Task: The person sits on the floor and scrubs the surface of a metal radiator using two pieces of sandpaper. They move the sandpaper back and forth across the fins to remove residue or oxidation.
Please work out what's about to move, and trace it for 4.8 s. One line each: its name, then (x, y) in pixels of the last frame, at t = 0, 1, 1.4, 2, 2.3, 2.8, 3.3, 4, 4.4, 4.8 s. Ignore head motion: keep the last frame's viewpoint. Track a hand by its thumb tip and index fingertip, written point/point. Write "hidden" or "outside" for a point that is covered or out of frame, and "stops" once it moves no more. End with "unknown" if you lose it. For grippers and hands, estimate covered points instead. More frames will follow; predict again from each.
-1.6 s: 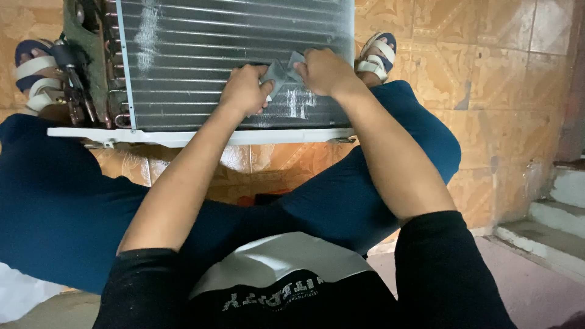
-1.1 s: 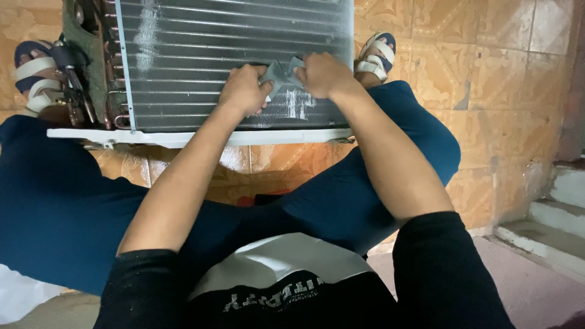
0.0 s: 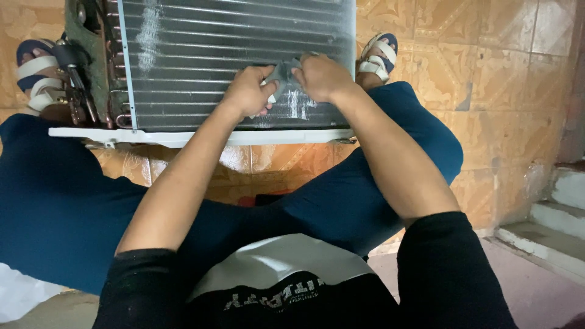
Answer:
long grey strip with white label: (270, 86) (266, 79) (267, 80) (268, 80) (263, 80) (215, 123) (202, 143) (204, 164) (208, 161) (217, 124)
plain grey strip: (300, 72) (301, 67) (301, 67) (301, 68) (306, 62) (265, 130) (266, 156) (274, 167) (270, 166) (300, 119)
finned metal radiator unit: (239, 55) (239, 55) (239, 55) (239, 55) (239, 55) (241, 51) (241, 57) (242, 56) (241, 57) (240, 68)
left hand: (273, 86)/(273, 71) (268, 79)/(265, 65) (269, 79)/(269, 68) (270, 80)/(266, 66) (267, 80)/(259, 68) (214, 127)/(204, 128) (205, 138)/(200, 141) (213, 161)/(202, 165) (217, 157)/(207, 159) (207, 127)/(214, 125)
right hand: (297, 69)/(307, 73) (301, 63)/(311, 64) (300, 65)/(310, 64) (301, 64)/(308, 65) (305, 58)/(317, 60) (272, 138)/(273, 126) (278, 152)/(268, 145) (285, 158)/(272, 157) (277, 165)/(280, 161) (280, 139)/(307, 123)

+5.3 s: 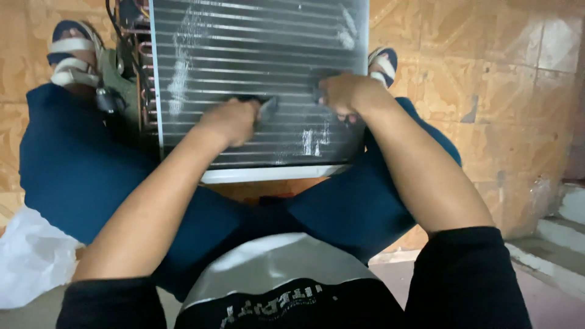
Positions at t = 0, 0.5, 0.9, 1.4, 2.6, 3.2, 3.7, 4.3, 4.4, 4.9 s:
long grey strip with white label: (258, 116) (274, 117) (294, 118) (277, 111) (289, 115) (290, 115) (288, 122) (278, 110) (280, 110) (287, 134)
plain grey strip: (324, 93) (324, 106) (321, 108) (325, 112) (318, 107) (319, 109) (327, 113) (323, 101) (321, 104) (327, 122)
left hand: (248, 124)/(254, 122) (270, 123)/(269, 110) (292, 125)/(286, 115) (273, 118)/(269, 111) (286, 122)/(284, 117) (288, 123)/(283, 122) (293, 120)/(296, 121) (276, 113)/(275, 111) (277, 112)/(277, 115) (287, 136)/(287, 128)
right hand: (322, 101)/(325, 100) (326, 113)/(326, 106) (319, 116)/(321, 107) (330, 118)/(341, 117) (316, 106)/(333, 117) (315, 109)/(334, 121) (312, 112)/(325, 119) (321, 102)/(334, 116) (319, 106)/(333, 115) (318, 125)/(328, 123)

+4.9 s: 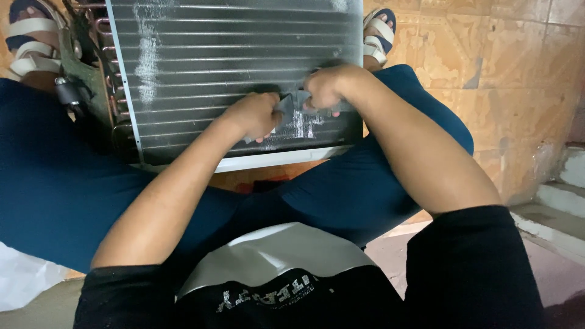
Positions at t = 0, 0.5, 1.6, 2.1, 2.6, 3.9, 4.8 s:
long grey strip with white label: (275, 116) (277, 117) (283, 115) (284, 116) (282, 116) (282, 116) (280, 128)
left hand: (275, 119)/(276, 110) (278, 119)/(276, 107) (282, 119)/(278, 108) (280, 119)/(277, 105) (287, 121)/(286, 111) (282, 120)/(277, 106) (284, 136)/(278, 112)
right hand: (308, 105)/(319, 102) (304, 102)/(316, 102) (310, 107)/(320, 113) (313, 109)/(322, 117) (307, 109)/(321, 117) (313, 107)/(325, 113) (306, 111)/(317, 115)

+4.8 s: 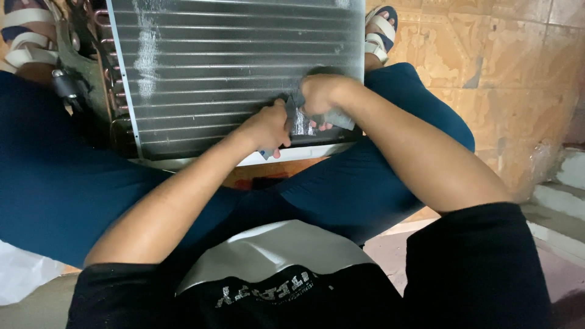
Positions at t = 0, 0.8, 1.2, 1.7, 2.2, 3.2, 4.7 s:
left hand: (285, 134)/(279, 109) (291, 124)/(290, 121) (289, 120)/(291, 117) (282, 121)/(285, 109) (284, 127)/(280, 108) (287, 128)/(281, 110) (285, 127)/(281, 114)

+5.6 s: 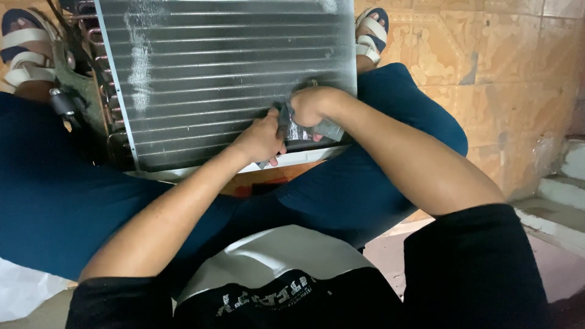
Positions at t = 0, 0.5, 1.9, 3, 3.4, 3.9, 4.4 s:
left hand: (280, 135)/(274, 117) (280, 135)/(276, 119) (279, 124)/(283, 120) (277, 135)/(283, 132) (281, 129)/(285, 120) (277, 130)/(279, 124) (280, 129)/(282, 127)
right hand: (301, 117)/(309, 122) (303, 118)/(311, 125) (301, 112)/(314, 118) (303, 121)/(306, 129) (305, 117)/(307, 127) (308, 103)/(315, 112) (302, 108)/(311, 119)

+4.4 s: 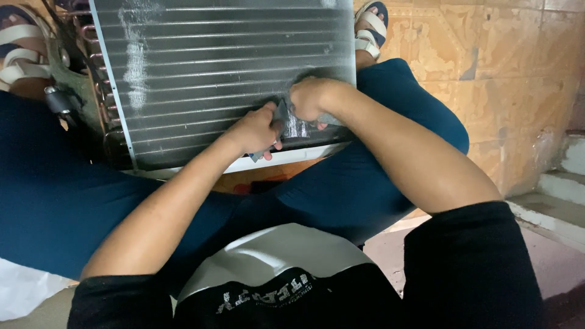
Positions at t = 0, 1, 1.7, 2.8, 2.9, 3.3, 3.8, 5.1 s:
long grey strip with white label: (274, 127) (276, 127) (275, 120) (203, 92) (217, 96) (245, 107) (244, 105) (252, 127)
plain grey strip: (317, 111) (317, 119) (318, 112) (300, 86) (297, 87) (292, 72) (290, 81) (283, 116)
left hand: (278, 126)/(280, 123) (279, 129)/(277, 119) (278, 121)/(272, 105) (200, 108)/(202, 83) (208, 112)/(214, 88) (239, 120)/(241, 102) (243, 111)/(237, 108) (243, 138)/(244, 118)
right hand: (300, 105)/(310, 116) (301, 114)/(307, 125) (302, 113)/(313, 120) (307, 92)/(296, 74) (306, 94)/(298, 86) (295, 83)/(294, 64) (283, 87)/(298, 82) (284, 125)/(293, 119)

